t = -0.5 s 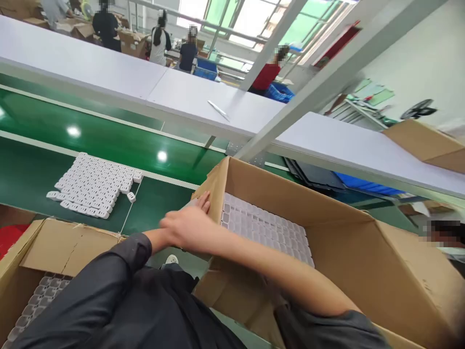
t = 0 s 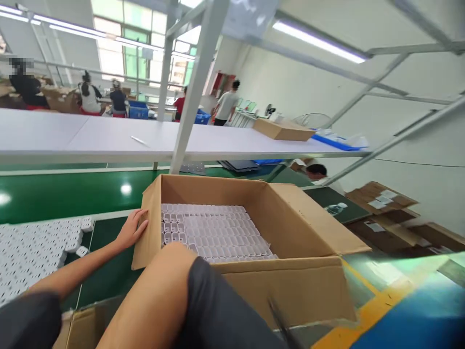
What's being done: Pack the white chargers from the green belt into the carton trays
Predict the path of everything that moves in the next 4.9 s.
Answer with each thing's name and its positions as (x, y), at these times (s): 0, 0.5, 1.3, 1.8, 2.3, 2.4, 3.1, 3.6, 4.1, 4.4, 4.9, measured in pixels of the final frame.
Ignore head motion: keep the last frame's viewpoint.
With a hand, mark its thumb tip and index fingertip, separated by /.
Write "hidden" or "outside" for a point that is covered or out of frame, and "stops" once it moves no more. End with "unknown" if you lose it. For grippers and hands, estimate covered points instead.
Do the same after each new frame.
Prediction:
small bunch of white charger shells: (87, 225) (87, 225) (80, 224) (82, 223) (46, 259) (50, 262) (76, 268) (69, 261) stops
row of three white charger shells: hidden hidden (75, 241) (75, 241) (75, 241) (75, 241) (75, 241) (75, 240) (82, 238) (87, 233) (68, 244)
large cardboard carton's flap: (148, 223) (140, 216) stops
left hand: (147, 220)/(149, 210) (147, 245)/(150, 233) (106, 266)/(115, 250) (57, 274)/(61, 268) (64, 260)/(58, 257) (71, 267)/(62, 260) (87, 282)/(88, 264) (92, 270)/(82, 258) (87, 266)/(79, 258) (79, 252)/(71, 247) (81, 251)/(66, 239)

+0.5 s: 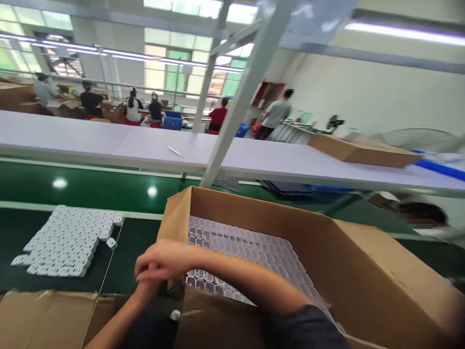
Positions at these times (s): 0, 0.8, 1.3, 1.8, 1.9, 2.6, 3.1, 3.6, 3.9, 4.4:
small bunch of white charger shells: (118, 218) (111, 217) (113, 217) (83, 242) (85, 245) (102, 257) (98, 249) stops
row of three white charger shells: hidden (105, 231) (105, 231) (105, 231) (105, 231) (105, 231) (105, 230) (111, 230) (116, 226) (101, 233)
left hand: (168, 255)/(172, 242) (129, 264)/(138, 251) (88, 257)/(91, 252) (95, 247)/(91, 242) (99, 254)/(93, 246) (108, 272)/(112, 255) (114, 263)/(108, 248) (111, 258)/(105, 247) (107, 242)/(101, 236) (109, 242)/(99, 228)
right hand: (140, 282)/(138, 279) (115, 223)/(114, 212) (117, 219)/(121, 212) (102, 241)/(103, 235) (107, 241)/(110, 236) (116, 251)/(113, 244) (106, 240)/(109, 225) (107, 241)/(112, 223) (116, 227)/(121, 218) (106, 242)/(104, 226)

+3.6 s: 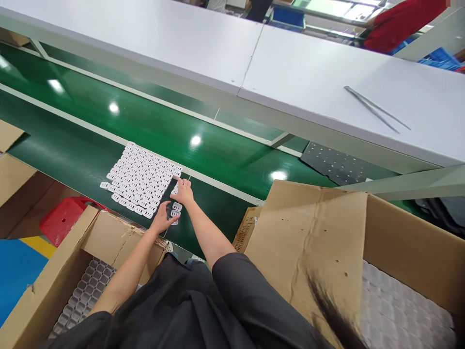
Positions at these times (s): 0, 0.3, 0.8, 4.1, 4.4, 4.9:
small bunch of white charger shells: (176, 212) (176, 212) (176, 212) (348, 239) (323, 232) (314, 233)
row of three white charger shells: (177, 187) (187, 188) (178, 198) hidden (250, 334) outside
left hand: (177, 216)/(171, 202) (177, 202)/(169, 191) (184, 209)/(172, 187) unknown
right hand: (172, 196)/(177, 178) (187, 189)/(190, 178) (184, 210)/(178, 187) (348, 245)/(341, 231) (333, 238)/(310, 229) (321, 229)/(304, 216)

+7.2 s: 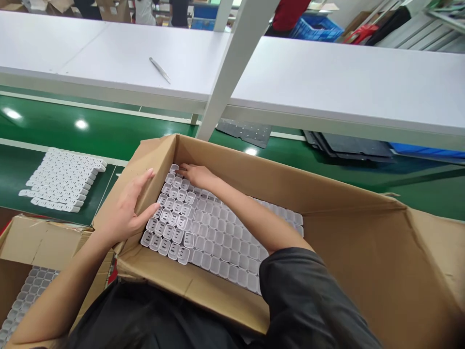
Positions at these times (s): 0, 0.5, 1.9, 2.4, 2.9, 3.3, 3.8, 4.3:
white charger shell: (184, 255) (184, 255) (209, 183) (196, 177) hidden hidden hidden hidden
row of five white charger shells: hidden hidden hidden hidden hidden hidden (76, 201) (85, 198)
large cardboard carton's flap: (138, 182) (139, 183) (141, 186) (137, 187) (125, 185) (109, 192) stops
left hand: (157, 203)/(155, 169) (157, 203)/(155, 170) (156, 203)/(153, 170) (155, 202)/(153, 171) (79, 211)/(81, 195) (73, 218)/(74, 212) (70, 215)/(74, 200) (76, 211)/(85, 197)
right hand: (191, 175)/(177, 173) (191, 234)/(193, 236) (217, 179)/(214, 178) (201, 179)/(197, 174) (178, 174)/(179, 170) (31, 173)/(31, 169) (83, 196)/(81, 189) (95, 197)/(91, 187)

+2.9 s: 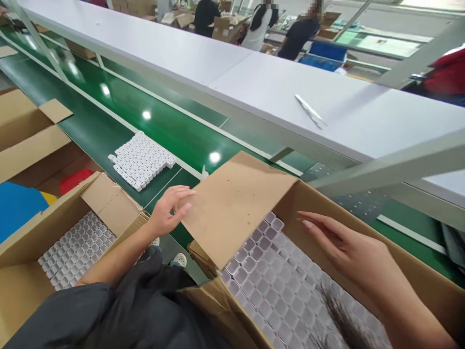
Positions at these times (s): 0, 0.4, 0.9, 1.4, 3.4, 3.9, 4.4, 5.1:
row of five white charger shells: hidden hidden (143, 179) (150, 180) (113, 161) (279, 259) outside (389, 316)
large cardboard carton's flap: (236, 204) (216, 202) stops
left hand: (190, 207)/(196, 194) (138, 193)/(140, 188) (133, 188)/(141, 178) (139, 187)/(150, 179) (113, 148)/(134, 157) (265, 195)/(289, 242) (426, 274)/(419, 299) (388, 272)/(400, 291)
right hand: (306, 224)/(297, 216) (153, 151)/(150, 147) (150, 179)/(149, 171) (157, 183)/(157, 173) (95, 114)/(100, 114) (372, 267)/(364, 241) outside outside

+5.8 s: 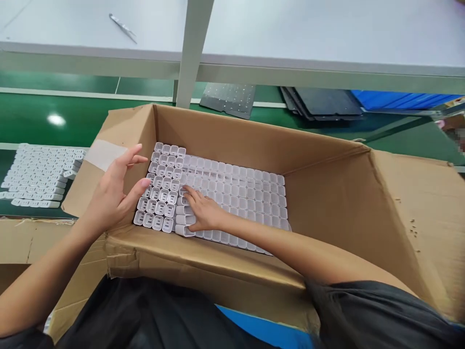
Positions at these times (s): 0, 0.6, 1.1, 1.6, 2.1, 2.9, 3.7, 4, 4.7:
row of five white charger shells: (185, 211) (181, 211) (181, 212) (182, 212) (187, 227) (194, 230) (183, 231) hidden hidden
small bunch of white charger shells: hidden hidden hidden hidden hidden hidden hidden (36, 169) (64, 172)
left hand: (147, 180)/(143, 145) (151, 183)/(147, 147) (151, 182)/(147, 149) (151, 181)/(147, 149) (151, 182)/(147, 150) (150, 181)/(146, 150) (103, 187)/(109, 169) (43, 206)/(50, 200) (64, 221)/(71, 218)
right hand: (191, 229)/(181, 196) (181, 228)/(178, 195) (178, 229)/(178, 194) (181, 227)/(180, 194) (208, 235)/(178, 229) (193, 237)/(180, 222) (195, 222)/(185, 209) (151, 186)/(128, 170) (63, 180)/(57, 158)

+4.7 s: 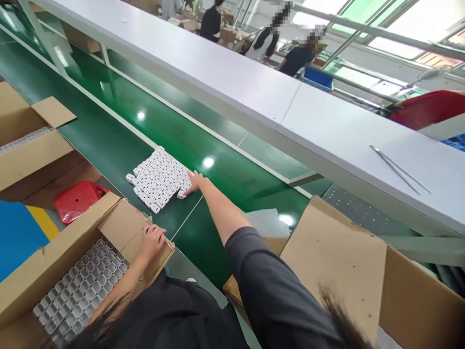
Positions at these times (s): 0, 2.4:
left hand: (163, 233)/(167, 232) (250, 124)/(265, 119)

